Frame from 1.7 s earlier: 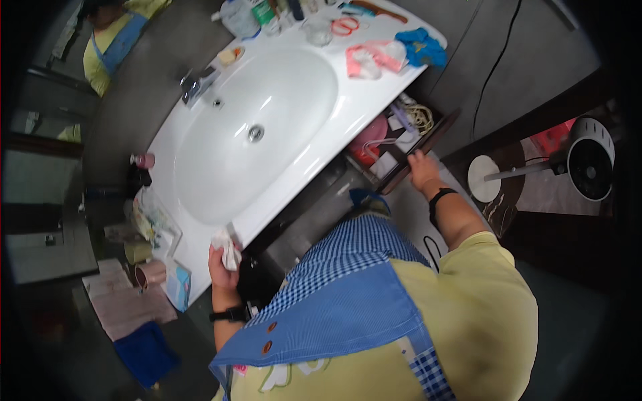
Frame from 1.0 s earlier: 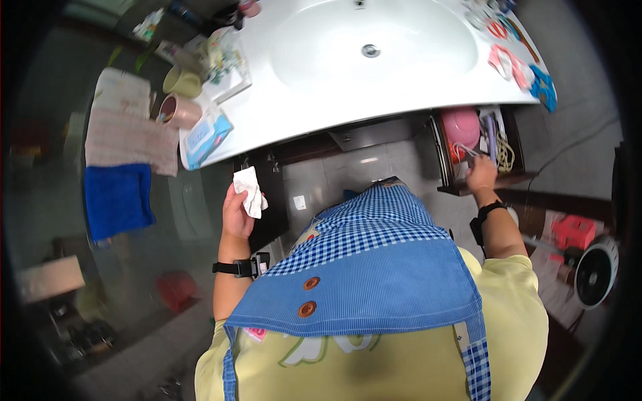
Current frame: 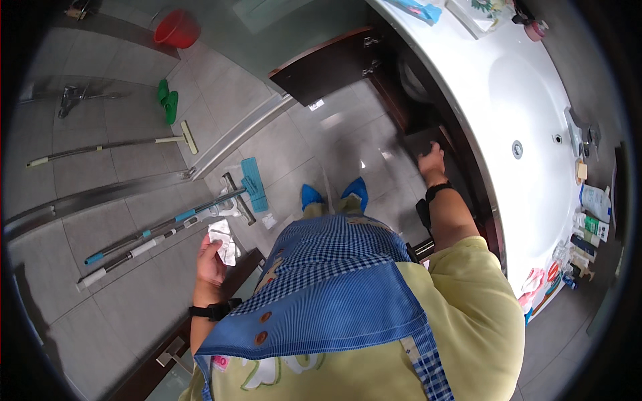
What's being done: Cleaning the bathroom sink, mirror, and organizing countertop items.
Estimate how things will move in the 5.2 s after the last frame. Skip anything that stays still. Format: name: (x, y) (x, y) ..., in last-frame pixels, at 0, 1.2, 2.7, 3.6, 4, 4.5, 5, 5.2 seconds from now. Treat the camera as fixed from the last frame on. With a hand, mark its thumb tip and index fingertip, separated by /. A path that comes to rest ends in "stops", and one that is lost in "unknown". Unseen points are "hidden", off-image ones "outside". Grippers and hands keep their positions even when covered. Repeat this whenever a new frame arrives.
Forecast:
crumpled white wipe: hidden (208, 258) (143, 209) (139, 217) (140, 226) (145, 233) (150, 226) (156, 191)
dark wooden cabinet door: (426, 148) (431, 239) stops
right hand: (421, 155)/(432, 142) (410, 268)/(416, 252) (152, 199)/(154, 196) (133, 205)/(130, 206) (137, 217)/(133, 217) (143, 219)/(136, 218) (155, 218)/(153, 217) (167, 184)/(162, 187)

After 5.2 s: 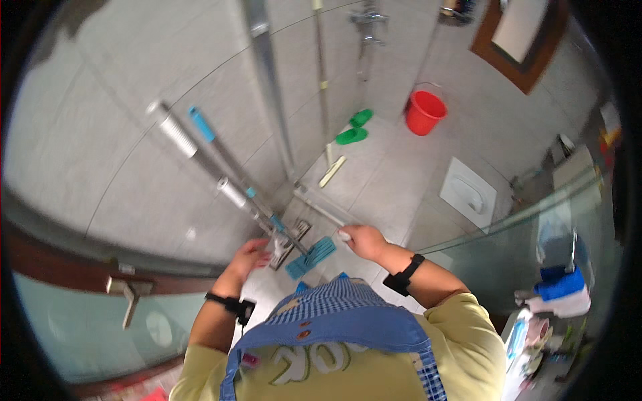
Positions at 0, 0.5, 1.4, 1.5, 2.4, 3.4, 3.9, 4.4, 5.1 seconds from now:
crumpled white wipe: (344, 236) (419, 315) (485, 381) (486, 384) (485, 397) (485, 397) hidden hidden hidden
left hand: (267, 252)/(267, 238) (270, 267)/(274, 262) (334, 282)/(339, 279) (350, 275)/(355, 273) (416, 295)/(415, 296) outside outside outside outside
right hand: (348, 239)/(340, 231) (415, 317)/(420, 311) (482, 382)/(486, 382) (483, 386)/(490, 386) outside (209, 369)/(210, 369) (200, 384)/(200, 383) (194, 394)/(192, 393) outside

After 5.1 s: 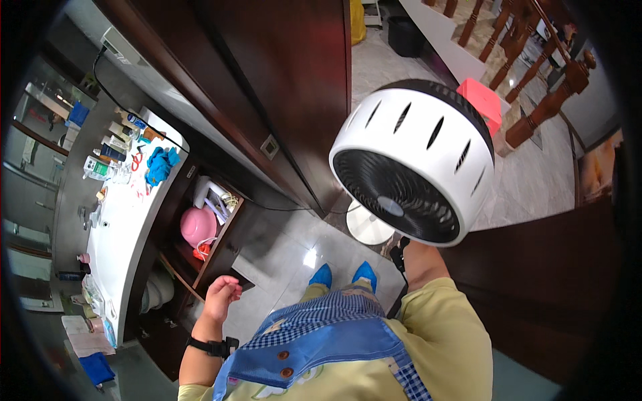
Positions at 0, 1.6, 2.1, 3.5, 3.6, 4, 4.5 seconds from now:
white and black pedestal fan: (411, 165) (405, 85) (446, 58) (422, 55) (420, 55) (419, 56) (436, 54)
pink plastic stool: (481, 104) (481, 104) (481, 104) (477, 111) (475, 113) (471, 117) (467, 131)
left hand: (233, 284)/(236, 281) (370, 146)/(374, 137) (442, 39)/(428, 29) (444, 7)/(421, 3) (441, 5)/(416, 1) (434, 1)/outside (435, 5)/(412, 2)
right hand: (396, 202)/(405, 192) (385, 115)/(387, 106) (389, 109)/(388, 99) (481, 115)/(474, 118) (478, 114)/(472, 119) (470, 119)/(467, 125) (464, 137)/(461, 142)

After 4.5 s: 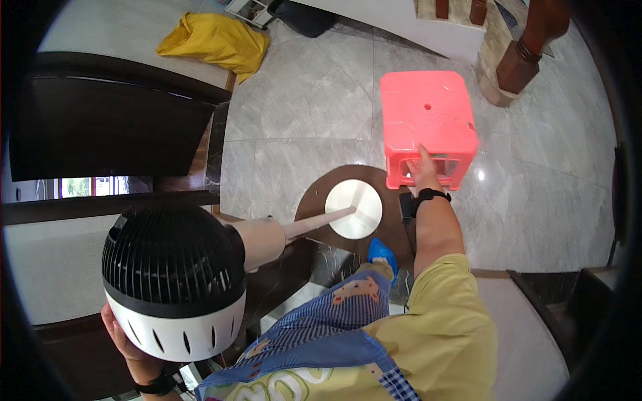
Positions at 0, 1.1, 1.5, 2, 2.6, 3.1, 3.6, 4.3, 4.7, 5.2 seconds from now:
white and black pedestal fan: (176, 281) (175, 301) (176, 350) stops
pink plastic stool: (427, 122) (377, 246) (345, 306) (336, 350) (296, 377) (280, 363) (274, 348) stops
left hand: (113, 323)/(113, 298) (152, 314)/(132, 294) (212, 361)/(196, 353) (254, 393)/(253, 391) (244, 391)/(243, 388) (247, 393)/(247, 389) (263, 396)/(264, 393) (266, 394)/(267, 391) (266, 391)/(267, 391) (237, 386)/(234, 384)
right hand: (418, 147)/(421, 149) (387, 235)/(388, 227) (368, 281)/(370, 267) (356, 330)/(361, 318) (317, 369)/(325, 360) (305, 361)/(312, 356) (305, 353)/(309, 346) (319, 347)/(324, 341) (314, 359)/(318, 354) (234, 360)/(227, 356)

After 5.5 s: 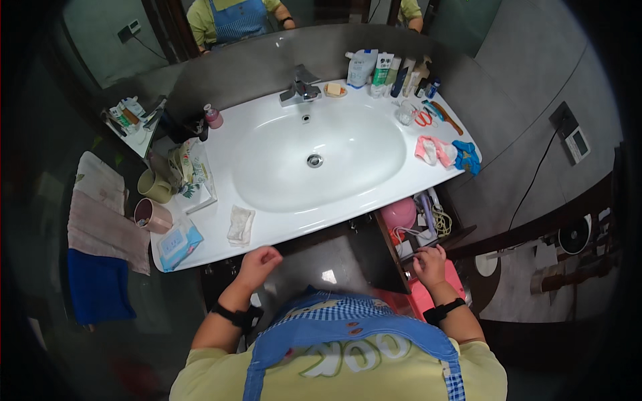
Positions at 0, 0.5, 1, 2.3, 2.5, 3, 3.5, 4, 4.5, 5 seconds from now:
green and white toothpaste tube: (381, 73) (381, 73) (381, 73) (381, 73) (381, 73) (377, 78) (374, 80) (322, 130) (261, 173) (212, 213)
left hand: (278, 260)/(277, 258) (291, 229)/(287, 233) (235, 229)/(231, 221) (220, 203)/(217, 192) (234, 213)/(234, 204) (237, 231)/(235, 224) (247, 213)/(246, 207) (306, 159)/(300, 134) (279, 180)/(271, 165) (235, 213)/(220, 198)
right hand: (417, 262)/(418, 255) (433, 232)/(437, 228) (419, 203)/(419, 195) (403, 150)/(405, 138) (399, 107)/(403, 98) (375, 66)/(383, 55) (373, 70)/(375, 62) (327, 115)/(321, 94) (326, 83)/(325, 72) (365, 65)/(361, 55)

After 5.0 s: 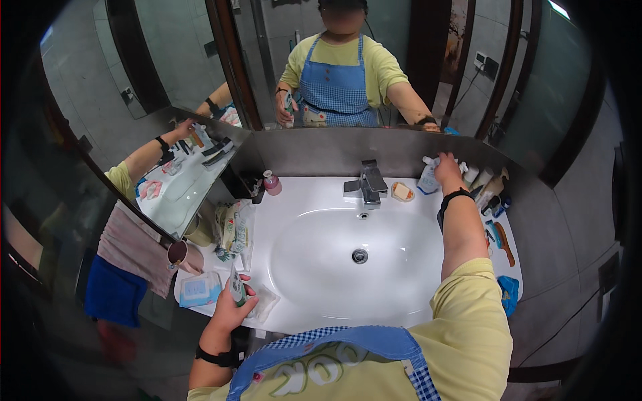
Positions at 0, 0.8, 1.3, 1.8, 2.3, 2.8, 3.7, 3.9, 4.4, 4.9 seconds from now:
green and white toothpaste tube: (238, 288) (300, 263) (323, 273) (309, 269) (289, 274) (268, 271) (286, 265) (292, 266) (346, 290) (406, 351)
white and blue spouted pouch: (429, 176) (415, 224) (331, 283) (330, 281) (315, 280) (297, 276) (308, 272) (318, 278) (373, 317) (415, 373)
orange pump bottle: (455, 177) (455, 177) (455, 177) (455, 177) (455, 177) (454, 176) (431, 192) (413, 239) (408, 368) outside
left hand: (257, 300)/(248, 280) (311, 281)/(311, 255) (340, 309)/(334, 261) (325, 289)/(324, 264) (309, 288)/(309, 266) (291, 284)/(286, 263) (299, 282)/(300, 257) (305, 287)/(311, 263) (351, 327)/(370, 299) (403, 378)/(421, 361)
right hand: (440, 167)/(439, 154) (431, 203)/(431, 200) (336, 278)/(333, 272) (334, 278)/(329, 272) (435, 180)/(440, 178) (449, 174)/(461, 177) (425, 191)/(435, 185) (409, 241)/(417, 229) (397, 372)/(414, 351) outside

